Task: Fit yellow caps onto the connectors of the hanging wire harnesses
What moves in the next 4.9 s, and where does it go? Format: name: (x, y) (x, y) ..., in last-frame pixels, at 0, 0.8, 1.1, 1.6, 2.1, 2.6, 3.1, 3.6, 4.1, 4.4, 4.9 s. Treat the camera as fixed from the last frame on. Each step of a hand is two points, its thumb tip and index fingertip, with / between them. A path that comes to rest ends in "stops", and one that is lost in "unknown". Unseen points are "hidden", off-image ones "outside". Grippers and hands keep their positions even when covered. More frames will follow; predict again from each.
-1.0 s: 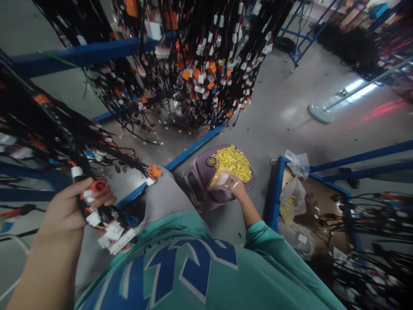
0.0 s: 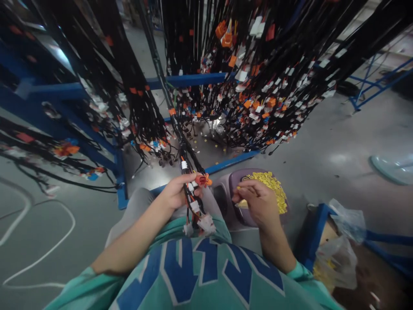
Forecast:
black wire harness with white, orange and blue connectors: (189, 179) (184, 188) (186, 187) (187, 184) (186, 178) (186, 178) (187, 175) (188, 176) (188, 179) (188, 179) (198, 177)
left hand: (199, 177)/(200, 180) (198, 187)/(200, 190) (200, 188)/(202, 193) (197, 182)/(205, 181) (181, 170)/(202, 159) (180, 170)/(201, 157) (182, 169)/(201, 156) (183, 181)/(186, 176) (198, 187)/(198, 190) (200, 192)/(202, 192) (208, 194)/(210, 189)
right hand: (239, 189)/(239, 187) (203, 190)/(204, 195) (202, 192)/(204, 188) (209, 178)/(212, 179) (207, 182)/(202, 186) (207, 192)/(202, 186) (216, 188)/(202, 198) (216, 196)/(209, 196) (208, 201)/(206, 198) (203, 204)/(202, 200) (255, 196)/(249, 192)

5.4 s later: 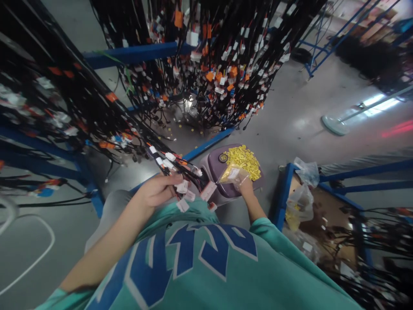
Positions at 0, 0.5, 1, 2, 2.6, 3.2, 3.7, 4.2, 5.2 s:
black wire harness with white, orange and blue connectors: (169, 162) (167, 164) (165, 164) (162, 167) (161, 170) (161, 169) (162, 168) (162, 167) (154, 172)
left hand: (184, 181)/(184, 175) (182, 180)/(181, 176) (182, 172)/(183, 174) (182, 174)/(175, 182) (183, 173)/(176, 178) (180, 174)/(174, 180) (179, 178)/(173, 180) (176, 177)/(165, 183) (155, 165)/(166, 164)
right hand: (236, 180)/(235, 177) (235, 183)/(232, 180) (239, 187)/(238, 188) (182, 189)/(184, 189) (176, 188)/(174, 191) (175, 189)/(176, 190) (170, 192)/(176, 189) (194, 170)/(193, 169) (180, 191)/(176, 189)

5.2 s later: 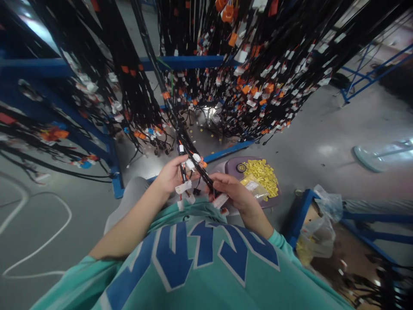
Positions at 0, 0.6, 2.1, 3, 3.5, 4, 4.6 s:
black wire harness with white, orange and blue connectors: (190, 163) (178, 164) (180, 164) (182, 163) (185, 163) (184, 163) (183, 158)
left hand: (188, 158)/(200, 159) (180, 157)/(181, 164) (180, 159)/(185, 162) (187, 154)/(194, 150) (190, 153)/(191, 152) (181, 166)/(185, 167) (215, 183)/(216, 170)
right hand: (213, 184)/(206, 183) (211, 169)/(208, 169) (193, 166)/(188, 160) (208, 168)/(206, 158) (206, 175)/(201, 163) (213, 175)/(210, 161) (211, 186)/(207, 170)

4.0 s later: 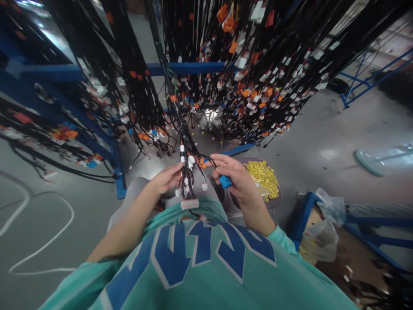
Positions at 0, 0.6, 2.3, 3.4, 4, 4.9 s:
black wire harness with white, orange and blue connectors: (187, 160) (186, 155) (195, 152) (187, 152) stops
left hand: (184, 164)/(188, 165) (216, 178)/(218, 166) (219, 176)/(219, 171) (213, 181)/(212, 176) (212, 181)/(214, 176) (215, 183)/(215, 182)
right hand: (215, 170)/(212, 158) (213, 181)/(209, 166) (253, 193)/(252, 195) (223, 178)/(228, 177) (221, 178)/(221, 179) (214, 185)/(219, 180)

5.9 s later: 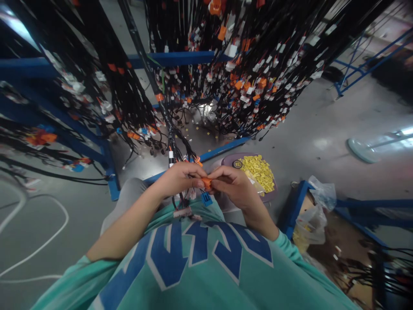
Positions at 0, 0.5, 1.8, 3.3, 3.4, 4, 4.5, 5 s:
black wire harness with white, orange and blue connectors: (177, 157) (173, 154) (187, 153) (181, 154) (180, 154) (181, 155) (177, 157) (176, 157)
small yellow cap: hidden hidden hidden hidden hidden (260, 177) (224, 178) hidden
left hand: (208, 187)/(206, 183) (200, 170)/(199, 165) (207, 179)/(206, 176) (207, 182)/(208, 177) (207, 183)/(208, 177) (209, 183)/(209, 179) (207, 184)/(208, 179) (205, 184)/(207, 178)
right hand: (211, 182)/(211, 179) (203, 196)/(206, 176) (250, 189)/(248, 187) (250, 188)/(249, 188) (253, 190)/(252, 191) (260, 177)/(258, 174) (223, 181)/(224, 175) (217, 178)/(214, 179)

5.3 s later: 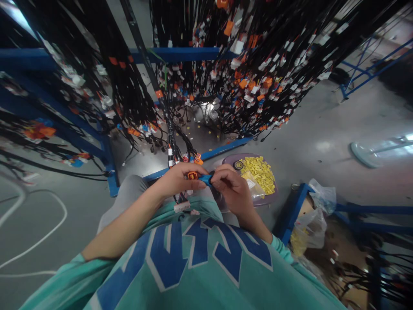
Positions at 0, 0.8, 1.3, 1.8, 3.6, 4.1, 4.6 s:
black wire harness with white, orange and blue connectors: (177, 158) (178, 158) (176, 160) (173, 164) hidden hidden outside
left hand: (206, 186)/(207, 180) (207, 192)/(203, 188) (212, 192)/(206, 189) (219, 212)/(216, 202) (132, 188)/(141, 185) unknown
right hand: (213, 181)/(211, 183) (210, 186)/(211, 182) (217, 184)/(216, 180) (173, 163)/(171, 158) unknown

